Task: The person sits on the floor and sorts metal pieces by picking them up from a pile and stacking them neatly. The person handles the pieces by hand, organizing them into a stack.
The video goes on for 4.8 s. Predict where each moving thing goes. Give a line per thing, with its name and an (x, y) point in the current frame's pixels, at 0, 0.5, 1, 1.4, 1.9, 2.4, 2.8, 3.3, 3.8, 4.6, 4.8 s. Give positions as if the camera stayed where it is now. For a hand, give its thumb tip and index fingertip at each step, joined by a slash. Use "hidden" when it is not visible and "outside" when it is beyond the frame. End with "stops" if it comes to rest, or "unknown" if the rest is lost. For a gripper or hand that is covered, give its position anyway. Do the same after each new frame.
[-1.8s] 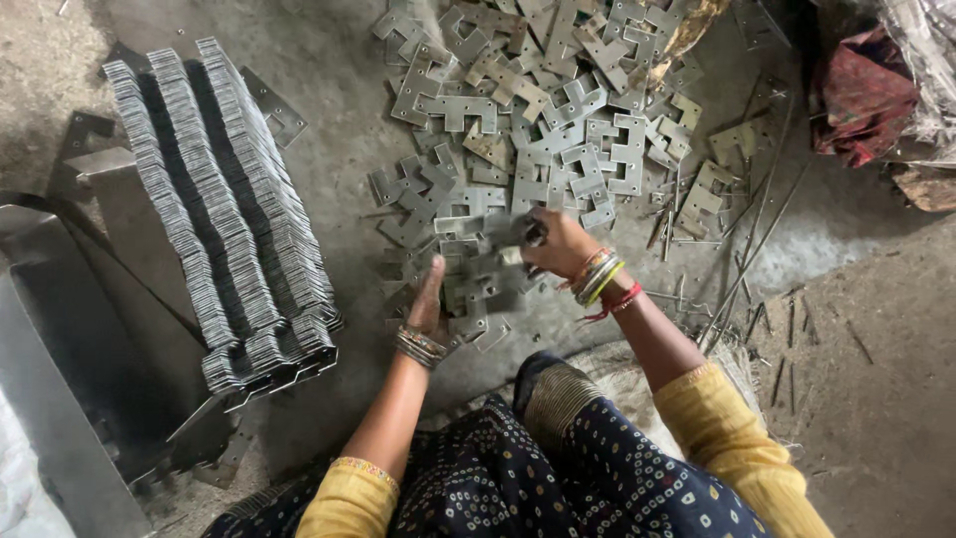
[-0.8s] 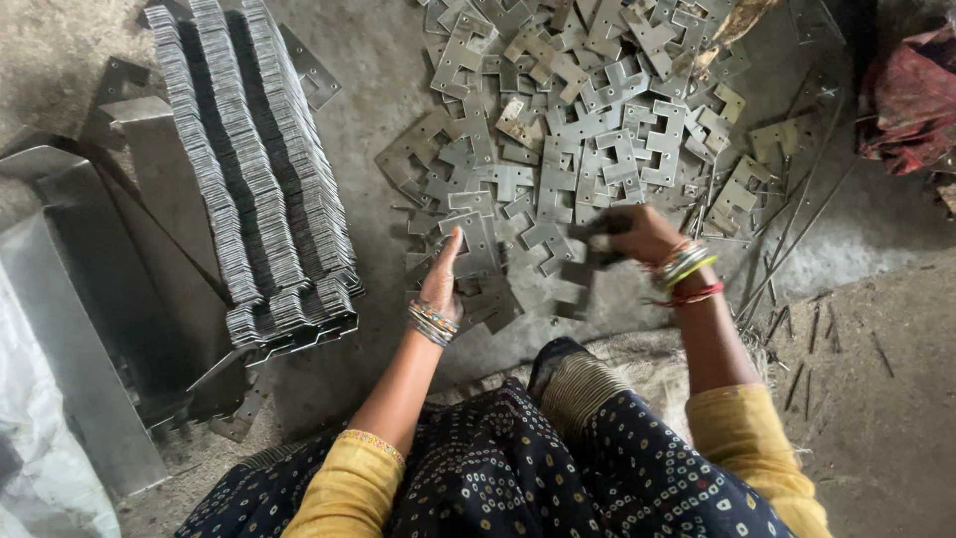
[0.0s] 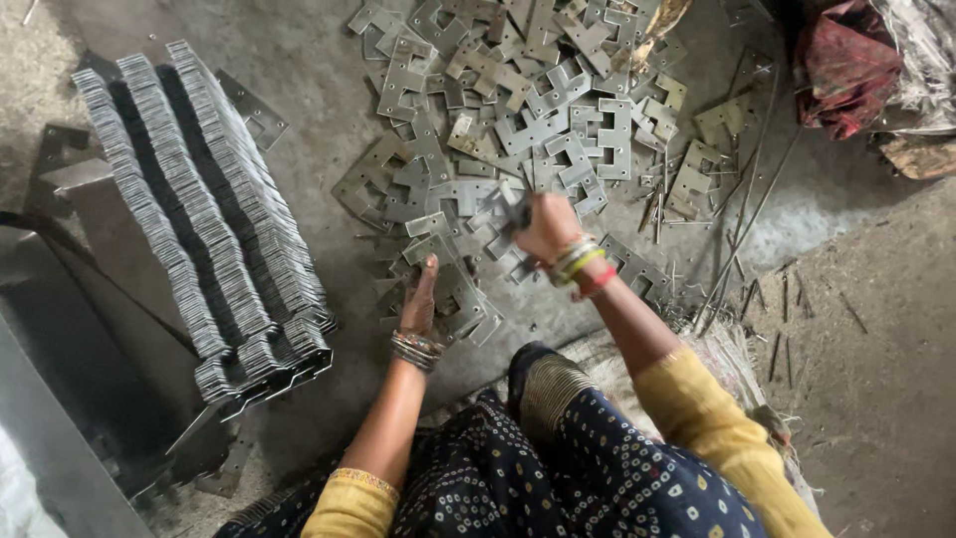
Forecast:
notched metal hinge plate: (571, 158) (574, 157) (537, 183) (535, 189) (536, 197) (494, 250) hidden hidden hidden hidden hidden
notched metal hinge plate: hidden (512, 269) (512, 269) (512, 269) (512, 269) (506, 250) (502, 235) (495, 240) hidden hidden hidden
notched metal hinge plate: (466, 197) (466, 197) (466, 197) (466, 197) (466, 197) (466, 197) (466, 197) (466, 197) (474, 215) hidden hidden
left hand: (428, 258)/(438, 251) (461, 262)/(450, 246) (430, 256)/(446, 249) (429, 256)/(446, 248) (424, 256)/(432, 246) (425, 259)/(454, 256) (420, 268)/(430, 261) (420, 269)/(419, 263) (446, 282)/(458, 275) (447, 271)/(458, 269) (440, 270)/(454, 264)
right hand: (517, 230)/(518, 210) (577, 184)/(588, 168) (546, 206)/(558, 183) (548, 219)/(553, 191) (539, 234)/(556, 194) (506, 261)/(522, 237) (523, 254)/(533, 238) (504, 238)/(522, 226) (504, 243)/(496, 230) (538, 178)/(515, 153) (533, 152)/(519, 136)

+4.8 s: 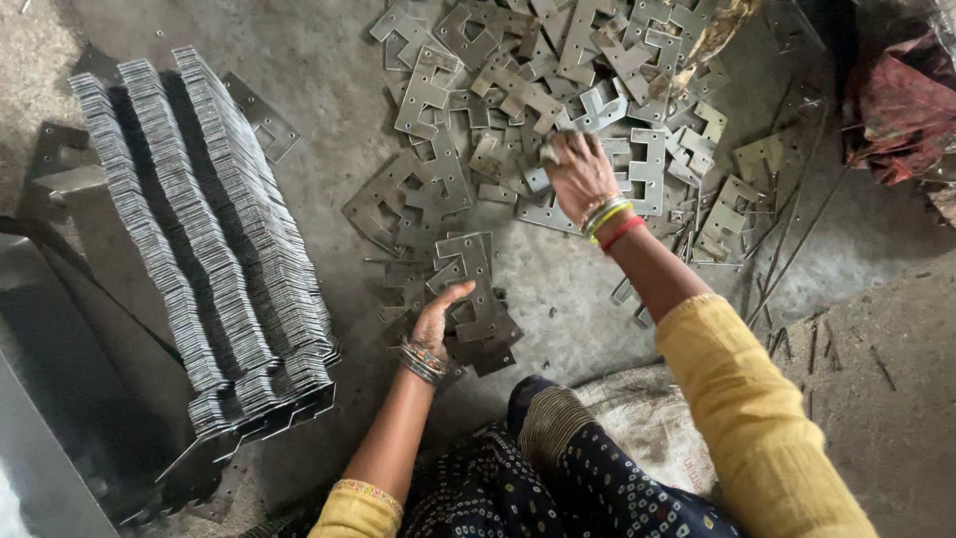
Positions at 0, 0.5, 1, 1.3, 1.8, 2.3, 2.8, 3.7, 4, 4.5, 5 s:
notched metal hinge plate: (614, 161) (614, 161) (614, 161) (614, 161) (553, 236) hidden hidden hidden hidden hidden hidden
notched metal hinge plate: (547, 212) (516, 232) hidden hidden hidden hidden hidden hidden hidden hidden hidden
notched metal hinge plate: hidden hidden (497, 172) (497, 172) (497, 172) (497, 172) (497, 172) (497, 172) (497, 172) (497, 172) (528, 222)
left hand: (456, 289)/(470, 284) (451, 282)/(465, 275) (441, 285)/(453, 277) (437, 290)/(463, 280) (444, 283)/(471, 281) (444, 277)/(457, 272) (452, 291)/(464, 288) (446, 301)/(459, 300) (436, 297)/(451, 292) (437, 301)/(457, 294) (444, 294)/(462, 292)
right hand: (560, 177)/(546, 159) (539, 219)/(532, 185) (522, 223)/(520, 187) (554, 225)/(551, 194) (560, 255)/(549, 221) (561, 244)/(553, 220) (545, 130)/(545, 87) (486, 143)/(466, 102) (551, 242)/(538, 204) (546, 230)/(557, 208) (567, 233)/(565, 208)

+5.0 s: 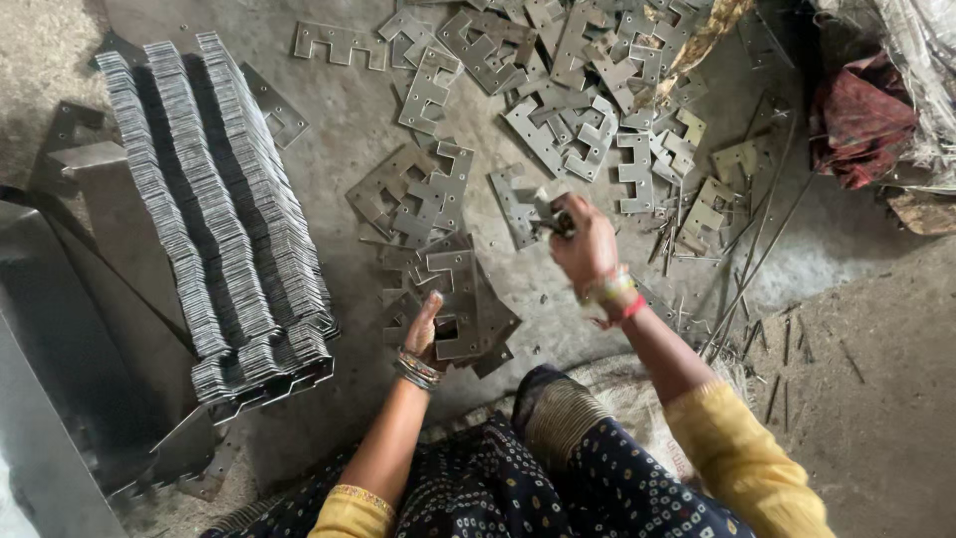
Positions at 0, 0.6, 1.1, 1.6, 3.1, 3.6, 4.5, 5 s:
stack of notched metal plates: (466, 308) (467, 315) (496, 304) (568, 311) (550, 274) (515, 264) (514, 254) (501, 255)
notched metal hinge plate: (521, 206) (470, 317) hidden hidden hidden hidden hidden hidden
left hand: (438, 293)/(455, 291) (441, 300)/(454, 298) (483, 292)/(490, 289) (521, 317)/(539, 275) (493, 261)/(475, 218) (214, 425)/(157, 346) (237, 404)/(202, 351) (247, 393)/(199, 344)
right hand: (557, 231)/(554, 207) (529, 254)/(536, 223) (543, 297)/(541, 259) (558, 328)/(617, 269) (550, 310)/(556, 257) (524, 316)/(537, 270) (523, 305)/(531, 266) (504, 312)/(510, 291)

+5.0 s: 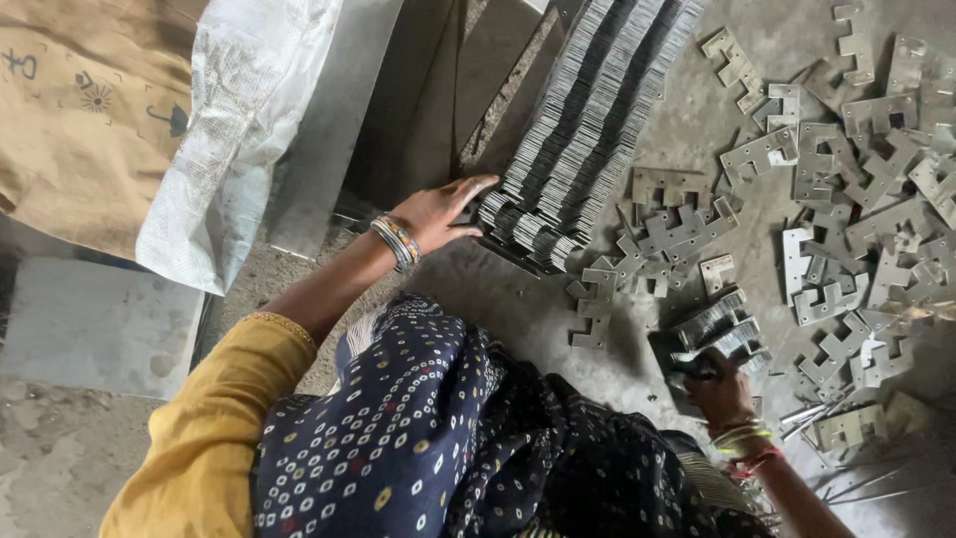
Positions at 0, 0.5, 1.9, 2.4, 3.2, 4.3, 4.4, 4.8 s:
stack of notched metal plates: (720, 332) (735, 346) stops
small bunch of notched plates: (687, 366) (527, 243) (548, 238) (541, 251) (527, 261) stops
few notched metal plates: hidden hidden hidden hidden (756, 364) (546, 253) (626, 205) (598, 273)
left hand: (475, 240)/(487, 179) (489, 221)/(483, 189) (516, 213)/(500, 175) (513, 238)/(508, 193) (517, 214)/(515, 178) (499, 235)/(488, 190) (508, 245)/(491, 190) (511, 234)/(486, 190)
right hand: (674, 370)/(687, 360) (524, 279)/(555, 233) (540, 270)/(558, 209) (502, 268)/(544, 212) (729, 376)/(768, 359) (572, 254)/(571, 237) (631, 243)/(627, 226) (621, 296)/(623, 282)

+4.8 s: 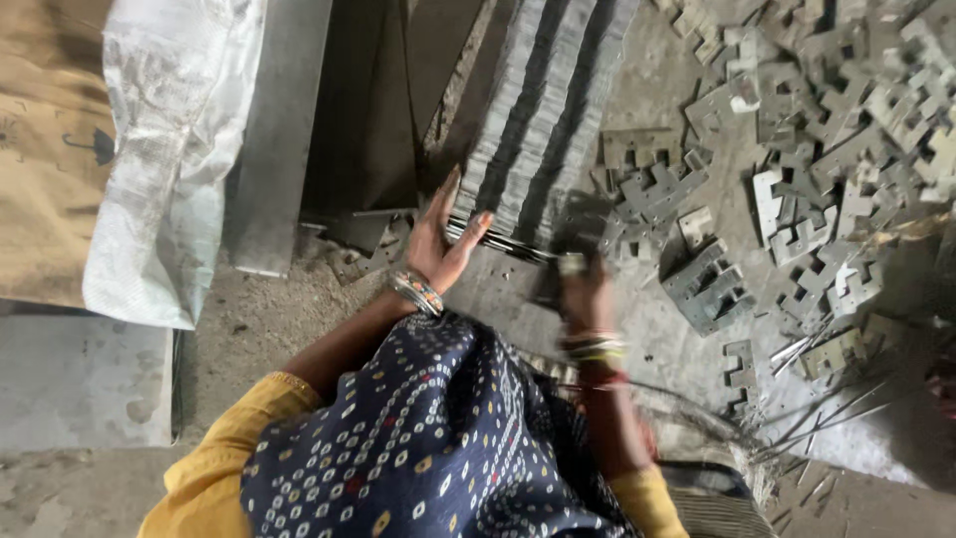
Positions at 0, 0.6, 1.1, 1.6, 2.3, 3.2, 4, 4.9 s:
long flat metal strip: (284, 131) (284, 131) (284, 131) (284, 131) (284, 131) (284, 131) (275, 97) (518, 78)
few notched metal plates: (575, 239) (535, 215) (572, 200) (558, 208) (573, 189) (535, 217) (674, 235) (640, 282)
left hand: (484, 212)/(451, 168) (469, 203)/(440, 159) (466, 206)/(452, 169) (463, 198)/(460, 171) (466, 201)/(459, 171) (477, 203)/(457, 162) (296, 205)/(244, 166) (477, 113)/(473, 115)
right hand: (600, 259)/(601, 245) (541, 243)/(570, 217) (558, 251)/(571, 226) (543, 266)/(582, 243) (562, 252)/(574, 215) (544, 233)/(561, 205) (672, 257)/(678, 241) (652, 302)/(665, 286)

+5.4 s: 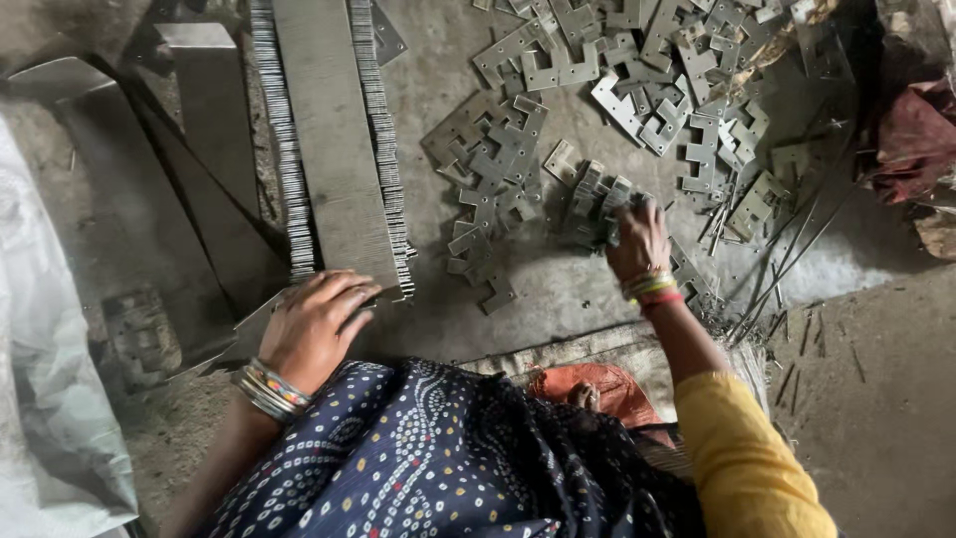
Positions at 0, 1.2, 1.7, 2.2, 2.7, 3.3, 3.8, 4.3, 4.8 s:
stack of notched metal plates: (600, 209) (499, 186) (335, 160) (344, 131) (358, 3) hidden hidden outside outside
notched metal hinge plate: hidden (494, 281) (494, 281) (494, 281) (494, 281) (477, 230) (409, 188) (445, 122) (491, 223)
left hand: (373, 320)/(379, 287) (371, 248)/(309, 151) (274, 145)/(289, 145) (390, 295)/(374, 265) (366, 315)/(387, 300) (412, 243)/(417, 213) (398, 191)/(408, 186) (438, 89)/(439, 87) (493, 203)/(464, 191)
right hand: (605, 235)/(617, 208) (548, 210)/(544, 165) (383, 182)/(366, 113) (385, 158)/(370, 96) (400, 26)/outside (493, 248)/(498, 235) (510, 248)/(486, 240) (573, 147)/(555, 123) (569, 200)/(544, 194)

